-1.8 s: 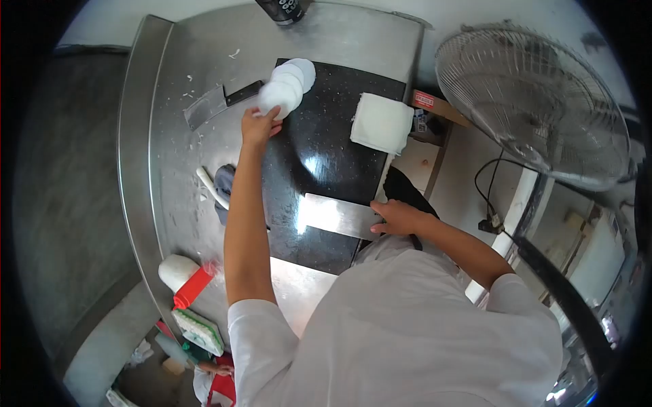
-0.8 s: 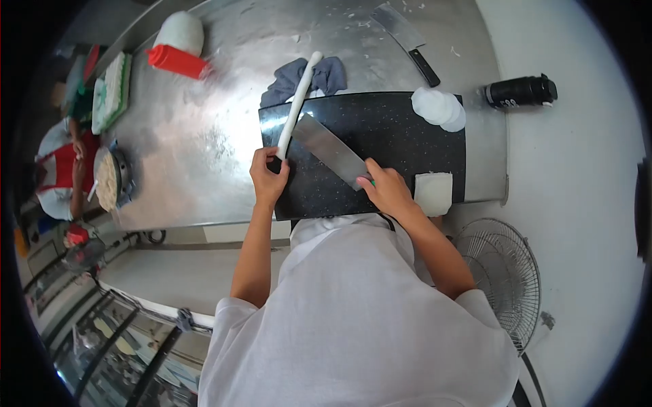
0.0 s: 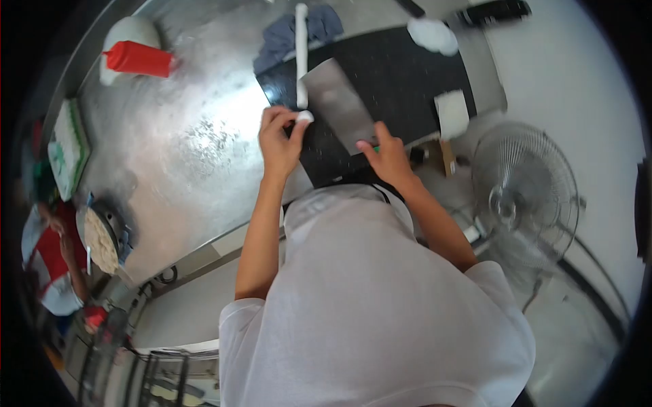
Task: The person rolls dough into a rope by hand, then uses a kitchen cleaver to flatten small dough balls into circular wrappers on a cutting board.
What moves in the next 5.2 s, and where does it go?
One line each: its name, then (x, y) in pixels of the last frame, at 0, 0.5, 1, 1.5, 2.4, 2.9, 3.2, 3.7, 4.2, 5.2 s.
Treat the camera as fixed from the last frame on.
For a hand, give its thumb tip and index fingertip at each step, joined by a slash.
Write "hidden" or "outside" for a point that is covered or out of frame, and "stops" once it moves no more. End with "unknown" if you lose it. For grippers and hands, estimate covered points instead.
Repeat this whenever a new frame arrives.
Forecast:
green-handled steel cleaver: (340, 105) (421, 184) (470, 157) (456, 126) (356, 165) (366, 140) (361, 150) (382, 140) stops
white dough piece / wrapper: (305, 118) (356, 148) hidden hidden hidden (365, 151) stops
left hand: (310, 122)/(303, 119) (346, 148)/(360, 126) (393, 160)/(403, 122) (391, 170)/(393, 136) (386, 144)/(391, 109) (382, 150)/(409, 124) (378, 162)/(412, 140) (395, 152)/(422, 122) (394, 151)/(419, 119) (388, 147)/(423, 125)
right hand: (361, 144)/(372, 130) (399, 207)/(406, 206) (462, 179)/(452, 178) (443, 137)/(438, 145) (353, 195)/(363, 191) (360, 180)/(381, 167) (346, 186)/(369, 173) (370, 180)/(390, 163) (370, 182)/(392, 164) (369, 173)/(388, 160)

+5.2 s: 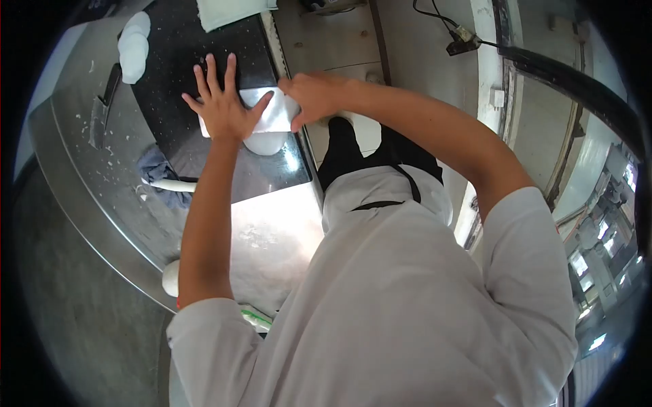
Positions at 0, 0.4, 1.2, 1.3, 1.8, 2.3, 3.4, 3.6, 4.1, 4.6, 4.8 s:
green-handled steel cleaver: (252, 112) (223, 67) (316, 156) (314, 146) (252, 80) (195, 97) (235, 51) (281, 27) outside outside outside
white dough piece / wrapper: (264, 136) (264, 136) (242, 133) (210, 112) (132, 70) stops
left hand: (270, 93)/(234, 54) (249, 77)/(222, 41) (229, 136)/(221, 127) (205, 120)/(193, 115) (131, 75)/(126, 86) (211, 191)/(202, 196) (259, 151)/(251, 149) (263, 143)/(241, 136) (285, 87)/(234, 72) (291, 96)/(246, 97) (286, 96)/(241, 99)
right hand: (296, 130)/(290, 91) (263, 81)/(256, 51) (355, 170)/(355, 146) (355, 165)/(357, 140) (302, 73)/(299, 52) (228, 60)/(217, 51) (280, 77)/(279, 55) (319, 68)/(328, 49) (299, 8)/(313, 8) outside outside

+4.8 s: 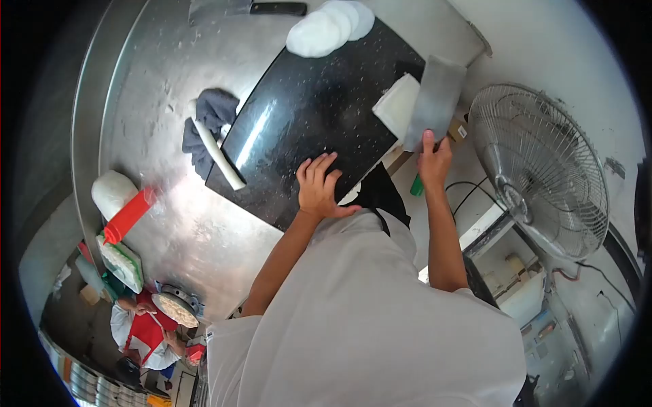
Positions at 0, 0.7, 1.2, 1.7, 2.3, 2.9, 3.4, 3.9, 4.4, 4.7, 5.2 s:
green-handled steel cleaver: (436, 105) (372, 213) (318, 194) (323, 199) (336, 189) (344, 172) (350, 160) (331, 193) (317, 222) (322, 195) (345, 158)
white dough piece / wrapper: hidden (320, 206) (320, 206) (320, 206) (320, 206) (320, 206) (320, 206) (319, 206) (304, 180) (325, 96) (301, 46)
left hand: (362, 205)/(338, 172) (337, 180)/(319, 152) (344, 193)/(344, 149) (346, 214)/(366, 175) (359, 193)/(365, 150) (369, 171)/(367, 123) (370, 161)/(393, 127) (317, 197)/(337, 194) (299, 183)/(300, 179) (323, 99)/(321, 80) (249, 114)/(233, 111)
right hand: (422, 130)/(424, 136) (364, 239)/(373, 235) (333, 227)/(352, 202) (327, 237)/(349, 213) (351, 222)/(367, 193) (366, 202)/(377, 171) (355, 191)/(374, 167) (334, 226)/(347, 210) (330, 254)/(342, 238) (340, 231)/(352, 210) (378, 182)/(379, 164)

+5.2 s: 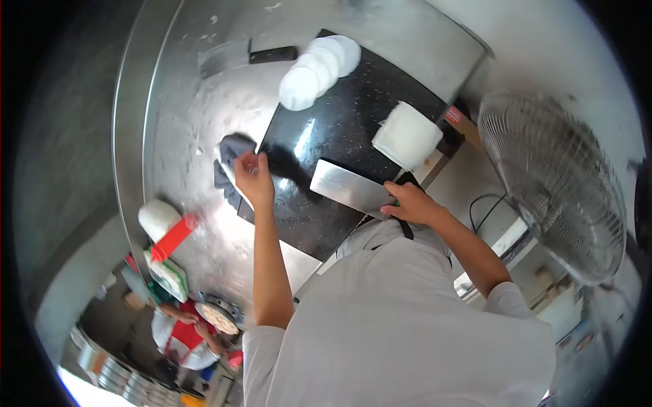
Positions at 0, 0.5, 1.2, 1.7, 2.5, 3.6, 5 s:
green-handled steel cleaver: (352, 189) (268, 202) (336, 210) (394, 220) (423, 121) (334, 238) (348, 219)
white dough piece / wrapper: hidden (254, 220) (274, 259) (321, 242) hidden hidden (338, 258)
left hand: (263, 157)/(250, 155) (267, 220)/(257, 220) (294, 238)/(289, 236) (332, 223)/(326, 207) (369, 226)/(347, 193) (344, 227)/(328, 197) (368, 225)/(376, 189)
right hand: (383, 210)/(386, 192) (303, 195)/(297, 183) (350, 241)/(360, 226) (388, 253)/(402, 246) (415, 150)/(426, 153) (348, 261)/(358, 245) (360, 248)/(378, 224)

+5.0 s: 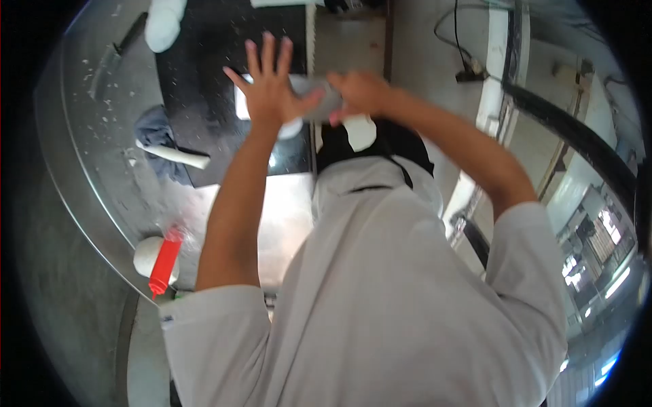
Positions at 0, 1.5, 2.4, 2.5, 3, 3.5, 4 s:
green-handled steel cleaver: (290, 98) (265, 59) (307, 158) (302, 148) (271, 90) (258, 70) (245, 69)
white dough piece / wrapper: (286, 124) (286, 124) (245, 121) (226, 100) (171, 69) stops
left hand: (319, 90)/(288, 39) (278, 51)/(252, 5) (243, 112)/(242, 100) (230, 95)/(223, 84) (182, 81)/(167, 94) (170, 81)/(163, 89) (168, 86)/(162, 94)
right hand: (333, 124)/(333, 84) (308, 76)/(307, 50) (345, 177)/(347, 155) (341, 170)/(344, 146) (317, 82)/(307, 64) (301, 51)/(293, 39) (285, 48)/(280, 36)

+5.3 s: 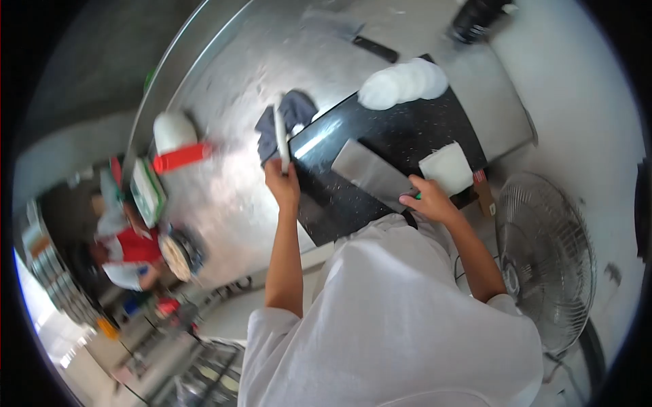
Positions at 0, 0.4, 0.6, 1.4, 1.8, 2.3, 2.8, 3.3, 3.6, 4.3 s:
green-handled steel cleaver: (373, 175) (331, 175) (304, 180) (394, 213) (412, 235) (464, 202) (452, 179) (421, 244) (385, 243) (363, 196)
long white dough rope: (281, 135) (287, 157) stops
left hand: (289, 162)/(279, 159) (296, 196)/(287, 192) (293, 199)/(286, 196) (338, 219)/(339, 214) (347, 218)/(355, 200) (389, 224)/(382, 184) (388, 226)/(376, 188) (388, 198)/(379, 163) (373, 203)/(368, 171) (381, 211)/(402, 180)
right hand: (401, 199)/(410, 188) (364, 194)/(372, 184) (338, 199)/(345, 193) (384, 243)/(393, 238) (393, 258)/(401, 257) (445, 229)/(449, 223) (442, 199)/(448, 202) (404, 257)/(402, 265) (369, 265)/(379, 266) (359, 231)/(383, 219)

